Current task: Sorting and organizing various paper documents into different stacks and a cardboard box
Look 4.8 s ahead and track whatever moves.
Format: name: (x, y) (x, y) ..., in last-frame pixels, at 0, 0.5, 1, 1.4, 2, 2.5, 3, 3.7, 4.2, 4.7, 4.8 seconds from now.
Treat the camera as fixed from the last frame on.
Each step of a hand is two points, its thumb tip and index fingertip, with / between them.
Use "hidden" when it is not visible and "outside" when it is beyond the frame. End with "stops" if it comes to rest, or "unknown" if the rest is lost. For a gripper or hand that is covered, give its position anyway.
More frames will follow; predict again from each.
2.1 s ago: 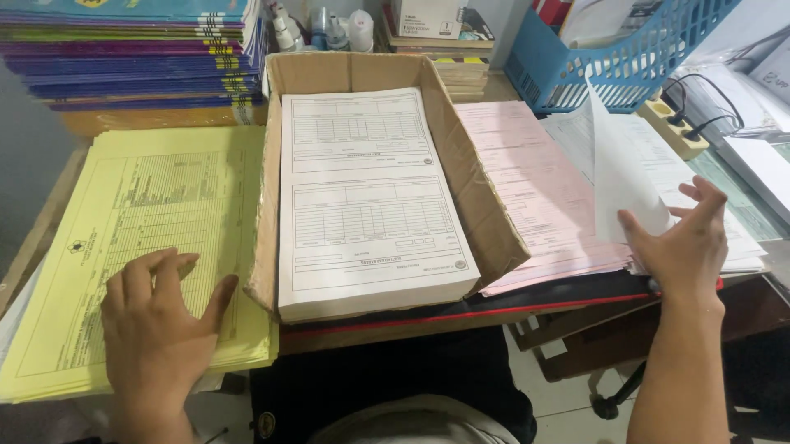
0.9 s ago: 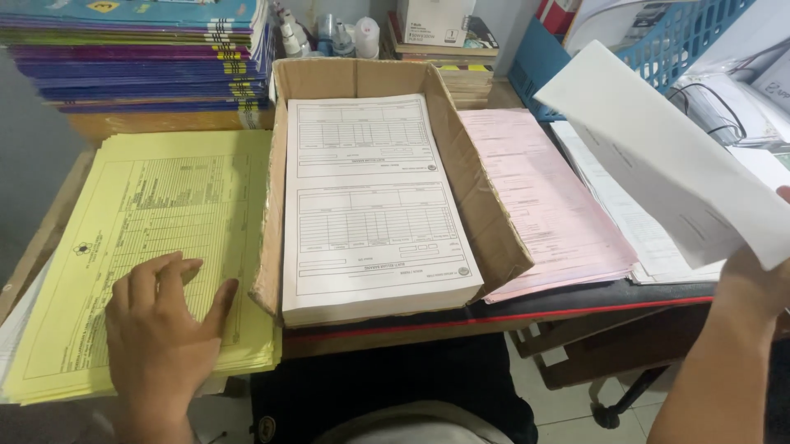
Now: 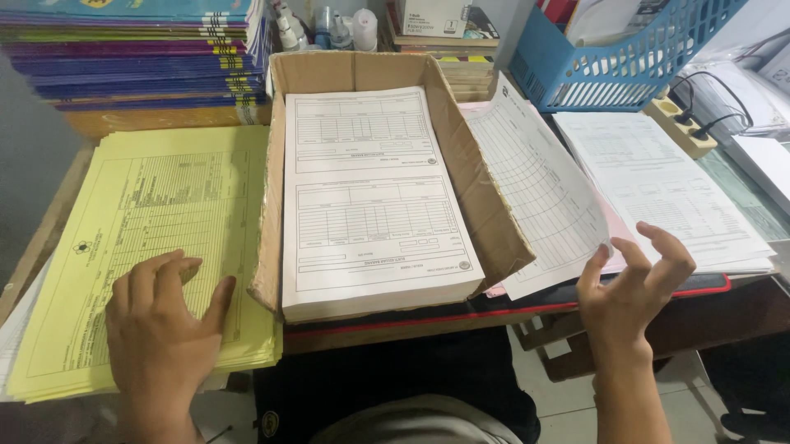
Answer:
white form with table and black logo: (537, 191) (551, 180) (536, 183) (524, 174) (539, 203) (550, 224) (581, 164) (624, 28) (569, 86) (378, 212) (380, 214)
pink form sheet: (612, 222) (612, 222) (612, 222) (612, 222) (612, 222) (525, 273) (557, 187) (609, 151) (523, 106) (450, 165) (453, 156)
yellow form with round emblem: (154, 241) (154, 241) (154, 241) (154, 241) (154, 241) (154, 241) (160, 236) (189, 167) (371, 184) (346, 115) (346, 115)
left hand: (230, 282)/(195, 268) (230, 280)/(196, 268) (230, 279)/(197, 267) (231, 280)/(197, 267) (234, 277)/(200, 266) (251, 287)/(204, 266) (241, 320)/(225, 261) (133, 243)/(135, 245) (448, 280)/(433, 247) (441, 347)/(424, 344) (439, 392)/(416, 372)
right hand: (617, 246)/(621, 243) (636, 244)/(612, 238) (576, 266)/(573, 245) (512, 268)/(532, 221) (530, 235)/(573, 240) (546, 245)/(582, 252) (604, 195)/(607, 206) (743, 175)/(702, 214) (612, 156)/(624, 123) (395, 295)/(383, 281) (399, 306)/(390, 293)

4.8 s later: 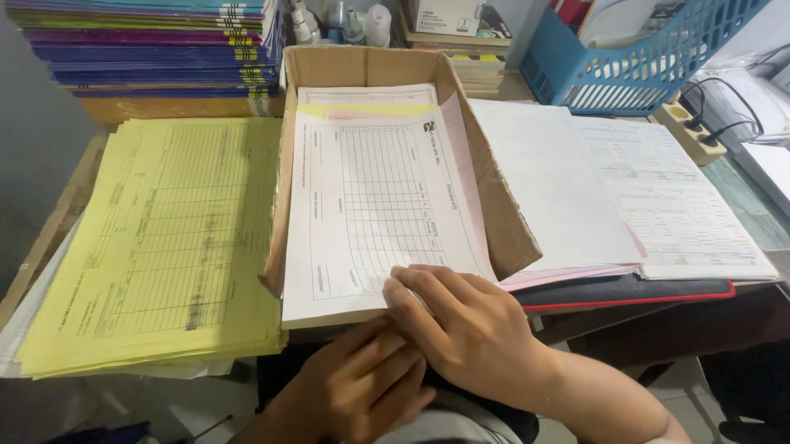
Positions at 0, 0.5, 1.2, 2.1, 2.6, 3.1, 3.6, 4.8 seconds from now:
white form with table and black logo: (385, 210) (392, 241) (387, 226) (381, 182) stops
pink form sheet: (459, 154) (387, 122) hidden hidden hidden hidden hidden hidden
white printed sheet with blank back: (549, 185) (549, 185) (549, 185) (549, 185) (549, 185) (549, 185) (559, 188) (690, 208)
left hand: (437, 387)/(415, 367) (349, 411)/(296, 344) (322, 358)/(308, 336) (284, 320)/(226, 245) (281, 314)/(238, 232) (293, 317)/(240, 232) (289, 317)/(238, 235) (282, 315)/(246, 242)
right hand: (400, 301)/(392, 287) (421, 405)/(429, 327) (503, 295)/(462, 282) (543, 269)/(589, 237) (546, 267)/(578, 225) (535, 265)/(533, 220) (612, 239)/(642, 237) (724, 230)/(761, 240)

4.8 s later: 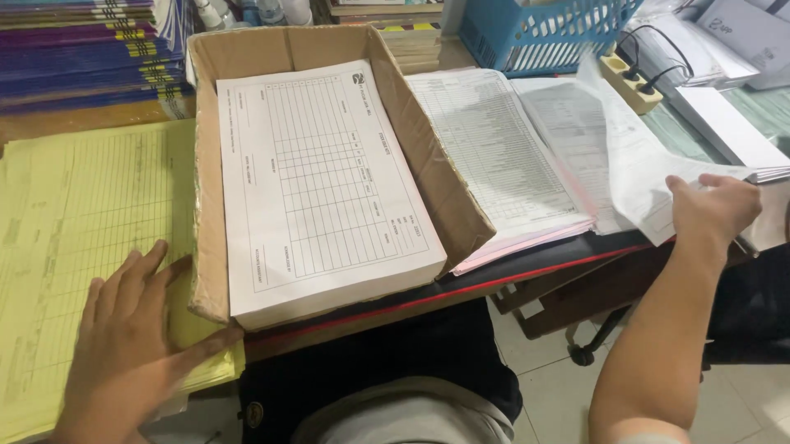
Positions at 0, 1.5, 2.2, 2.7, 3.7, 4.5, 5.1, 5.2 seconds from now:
white printed sheet with blank back: (636, 160) hidden (534, 158) (600, 147) (683, 108) (653, 182) (593, 140) (592, 141)
white sheet with dense printed list: (494, 154) (491, 135) (498, 169) stops
right hand: (668, 176)/(701, 181) (517, 169)/(523, 194) (526, 170)/(511, 183) (580, 144)/(603, 109) (745, 128)/(763, 127) (712, 262)/(726, 237) (680, 214)/(641, 172) (661, 225)/(646, 170)

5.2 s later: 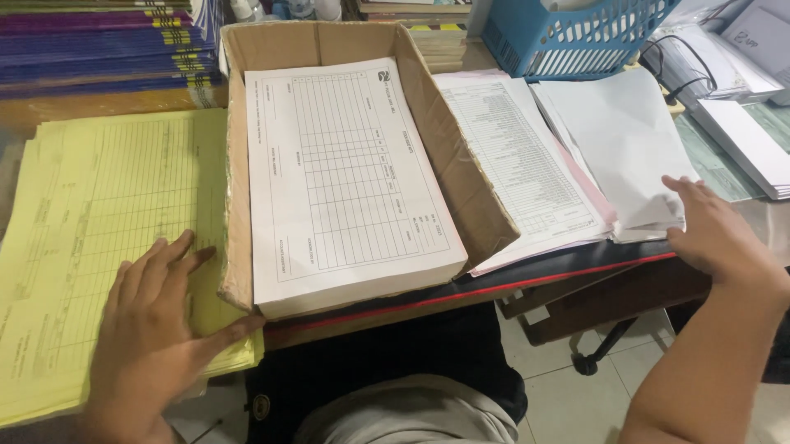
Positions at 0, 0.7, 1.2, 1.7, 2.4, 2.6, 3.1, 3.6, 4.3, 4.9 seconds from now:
white printed sheet with blank back: (617, 146) (597, 105) (597, 105) (597, 105) (597, 105) (597, 105) hidden hidden hidden hidden
white sheet with dense printed list: (521, 164) (509, 148) (537, 164) (613, 148) (662, 149) (643, 139) (641, 155) (641, 155) (641, 155) hidden
pink and white form set: hidden hidden hidden (537, 163) (537, 163) (537, 163) (537, 163) (510, 158) (511, 160) (514, 177)
left hand: (258, 326)/(204, 252) (254, 324)/(201, 249) (252, 322)/(201, 249) (252, 322)/(201, 251) (252, 324)/(198, 250) (252, 323)/(199, 249) (250, 324)/(199, 250) (252, 327)/(199, 251) (263, 329)/(206, 255) (219, 342)/(151, 271)
right hand: (680, 233)/(667, 178) (546, 192)/(538, 173) (589, 173)/(590, 138) (687, 145)/(696, 150) (700, 227)/(660, 184) (644, 215)/(645, 180) (488, 247)/(491, 174) (531, 181)/(562, 161) (538, 239)/(507, 188) (539, 196)/(551, 202)

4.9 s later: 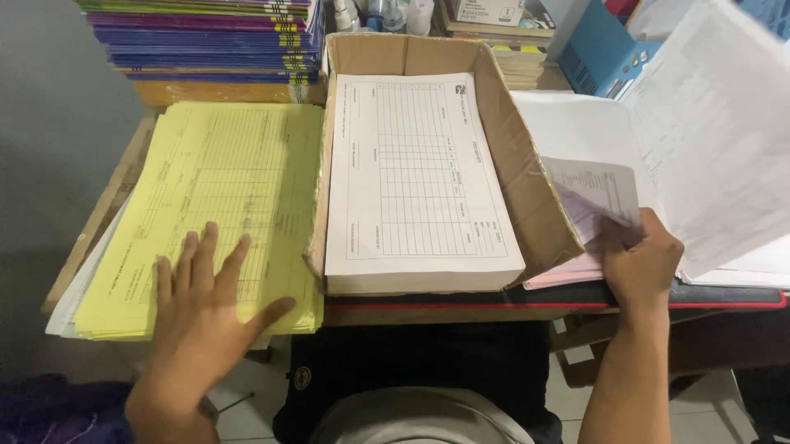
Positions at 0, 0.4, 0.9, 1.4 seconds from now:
yellow form with smudged table: (210, 212) (217, 209) (366, 124) (417, 169)
pink and white form set: (592, 191) (621, 180) (643, 131) (554, 146)
left hand: (292, 304)/(245, 234) (165, 298)/(208, 230) (400, 211)/(403, 172) (479, 267)/(431, 195)
right hand: (608, 221)/(620, 230) (652, 198)/(643, 226) (705, 172)/(669, 157) (589, 213)/(583, 218)

